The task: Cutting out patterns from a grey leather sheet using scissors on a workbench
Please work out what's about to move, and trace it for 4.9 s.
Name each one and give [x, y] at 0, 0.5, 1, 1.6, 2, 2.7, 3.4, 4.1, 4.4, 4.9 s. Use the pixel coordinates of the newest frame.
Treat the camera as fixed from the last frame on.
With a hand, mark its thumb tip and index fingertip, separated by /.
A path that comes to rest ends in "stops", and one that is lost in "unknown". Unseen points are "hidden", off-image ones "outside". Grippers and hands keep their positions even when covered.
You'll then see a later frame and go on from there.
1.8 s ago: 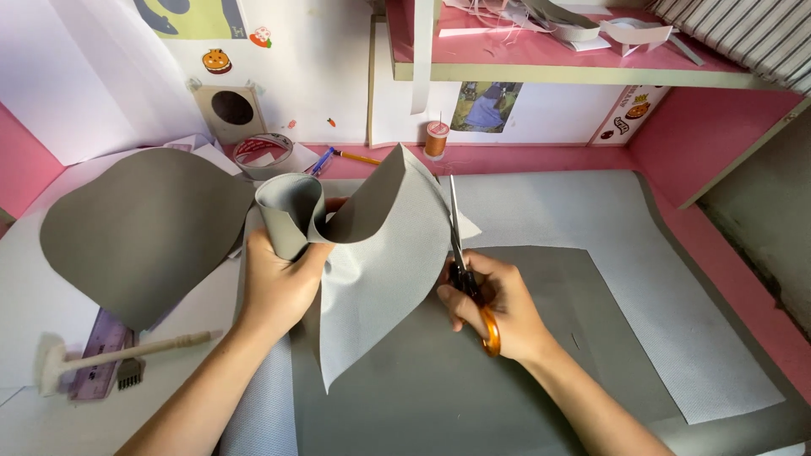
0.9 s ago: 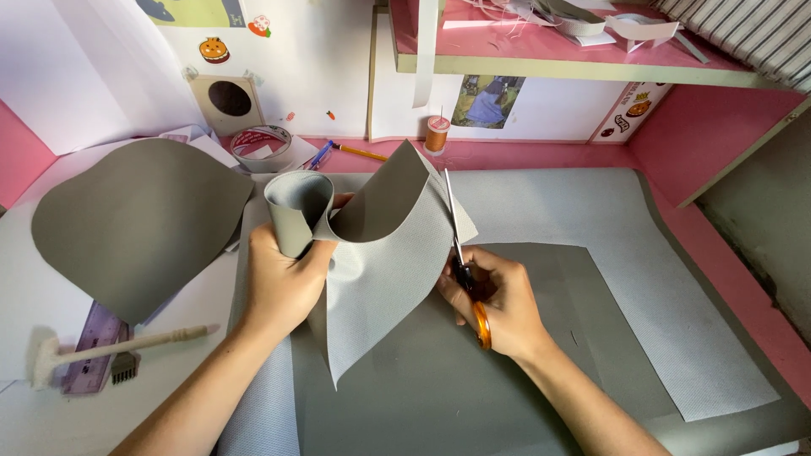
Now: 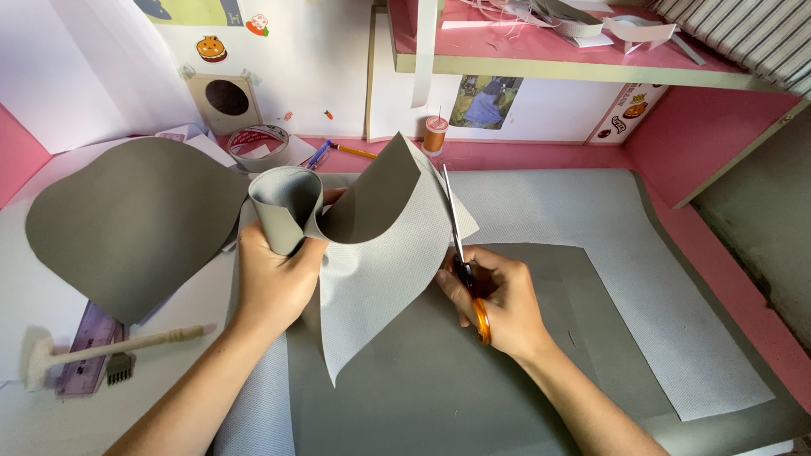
grey leather pattern piece with pale textured backing: [362, 250] [354, 241] [345, 234] [348, 238] [361, 250] [348, 240] [358, 250] [355, 248] [352, 246] [361, 253]
left hand: [336, 214]/[341, 237] [321, 220]/[316, 247] [319, 203]/[319, 220] [326, 206]/[322, 237] [333, 218]/[336, 225] [325, 220]/[315, 241] [335, 230]/[305, 258] [334, 227]/[294, 255] [332, 224]/[295, 252] [345, 222]/[296, 255]
right hand: [441, 277]/[445, 281] [438, 280]/[442, 283] [435, 284]/[438, 282] [441, 290]/[440, 293] [437, 281]/[441, 285] [433, 287]/[435, 286] [440, 291]/[442, 293] [440, 290]/[439, 285] [442, 292]/[438, 285] [444, 296]/[442, 291]

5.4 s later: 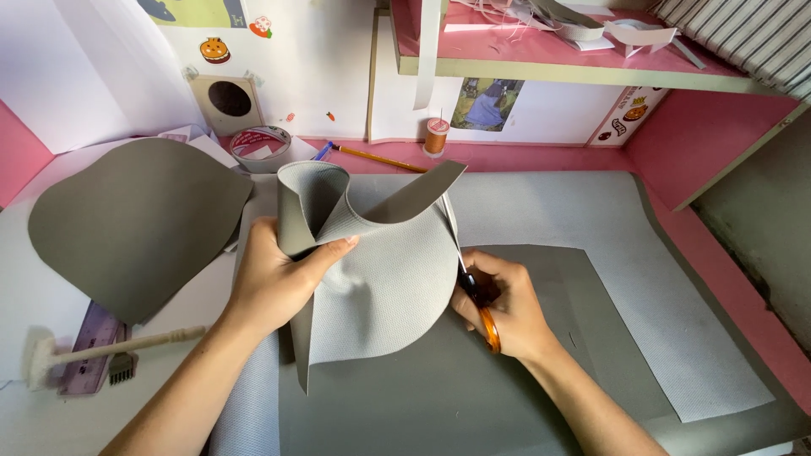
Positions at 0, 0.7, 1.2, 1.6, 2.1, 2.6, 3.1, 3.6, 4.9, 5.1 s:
grey leather pattern piece with pale textured backing: [369, 260] [364, 255] [378, 266] [379, 267] [374, 266] [381, 269] [389, 272] [382, 272] [382, 281] [381, 282]
left hand: [351, 239]/[308, 268] [350, 234]/[306, 268] [370, 244]/[313, 272] [374, 244]/[320, 270] [373, 238]/[321, 268] unknown

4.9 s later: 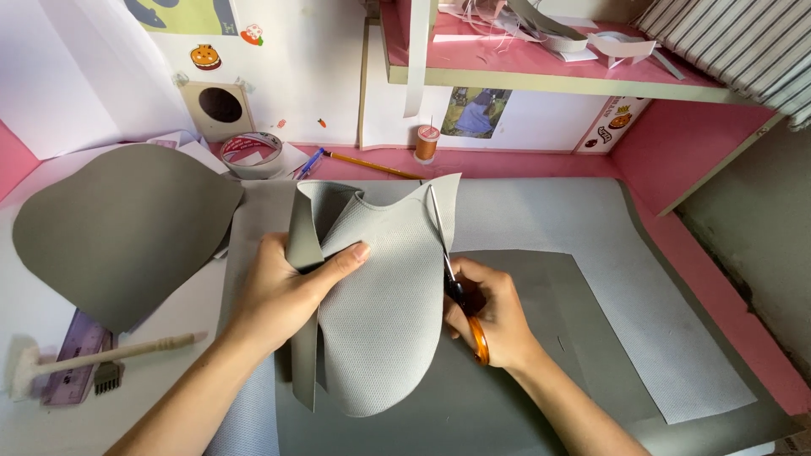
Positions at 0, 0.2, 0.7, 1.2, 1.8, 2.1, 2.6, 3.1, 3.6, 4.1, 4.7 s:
grey leather pattern piece with pale textured backing: [371, 286] [371, 287] [360, 285] [347, 279] [364, 287] [370, 289] [364, 291] [353, 287] [359, 291] [356, 289] [345, 290]
left hand: [370, 242]/[317, 284] [366, 245]/[316, 285] [364, 241]/[314, 279] [351, 233]/[303, 267] [370, 239]/[330, 267] [377, 250]/[338, 276] [366, 254]/[340, 268] [350, 256]/[335, 250] [355, 260]/[340, 254] [356, 252]/[337, 254] [346, 258]/[330, 250]

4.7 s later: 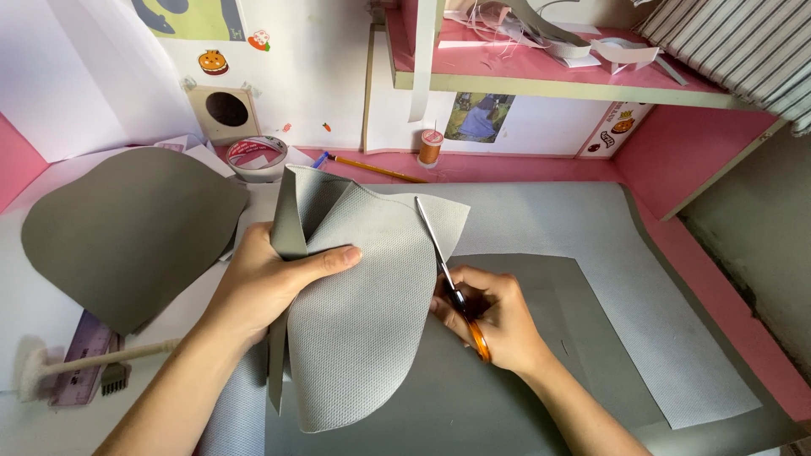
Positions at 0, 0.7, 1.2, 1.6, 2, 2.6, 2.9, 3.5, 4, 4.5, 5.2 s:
grey leather pattern piece with pale textured backing: [351, 293] [340, 291] [326, 275] [348, 287] [358, 292] [351, 292] [347, 292] [340, 291] [349, 303] [352, 311] [342, 309]
left hand: [352, 262]/[336, 253] [347, 260]/[333, 250] [340, 230]/[307, 242] [347, 257]/[306, 253] [359, 262]/[318, 260] [350, 263]/[313, 257] [349, 266]/[313, 257] [345, 266]/[325, 244] [358, 274]/[339, 255] [363, 284]/[352, 262] [368, 282]/[342, 261]

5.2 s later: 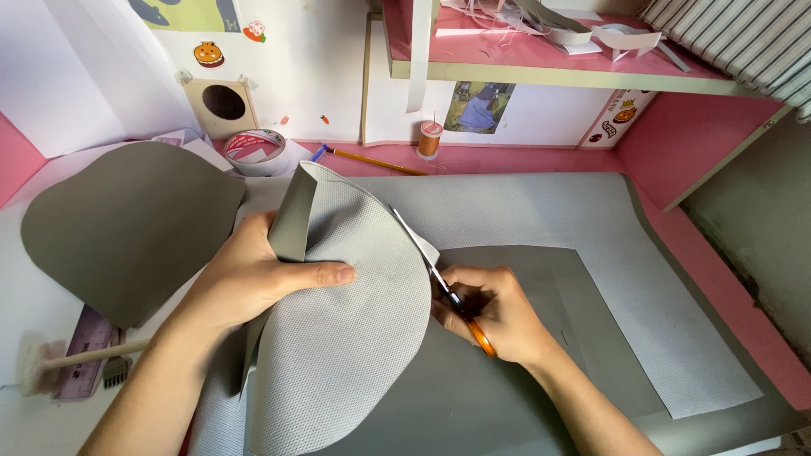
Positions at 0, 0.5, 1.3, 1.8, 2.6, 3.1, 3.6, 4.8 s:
grey leather pattern piece with pale textured backing: [340, 301] [343, 298] [350, 307] [354, 294] [345, 294] [341, 294] [339, 295] [354, 309]
left hand: [365, 274]/[339, 253] [364, 262]/[322, 259] [370, 274]/[324, 270] [348, 263]/[313, 258] [350, 259]/[325, 245] [349, 262]/[325, 241] [348, 260]/[327, 239] [370, 274]/[331, 266]

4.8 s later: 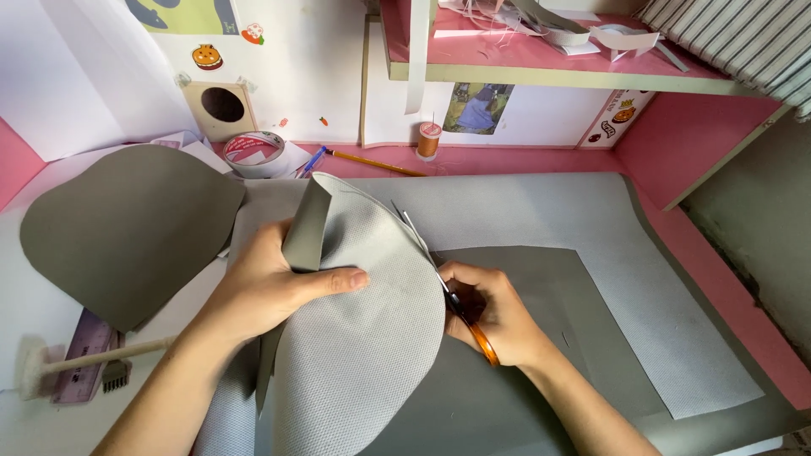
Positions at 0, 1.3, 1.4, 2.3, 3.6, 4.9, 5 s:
grey leather pattern piece with pale textured backing: [354, 312] [345, 315] [353, 320] [346, 324] [346, 327] [346, 315] [345, 314]
left hand: [369, 276]/[330, 269] [365, 282]/[320, 275] [370, 290]/[324, 278] [370, 299]/[338, 282] [365, 298]/[339, 282] [353, 253]/[312, 280] [351, 243]/[312, 269]
right hand: [423, 315]/[422, 302] [433, 319]/[433, 315] [432, 322]/[429, 313] [427, 316]/[428, 308] [430, 316]/[429, 308] [440, 319]/[435, 311] [442, 322]/[435, 315]

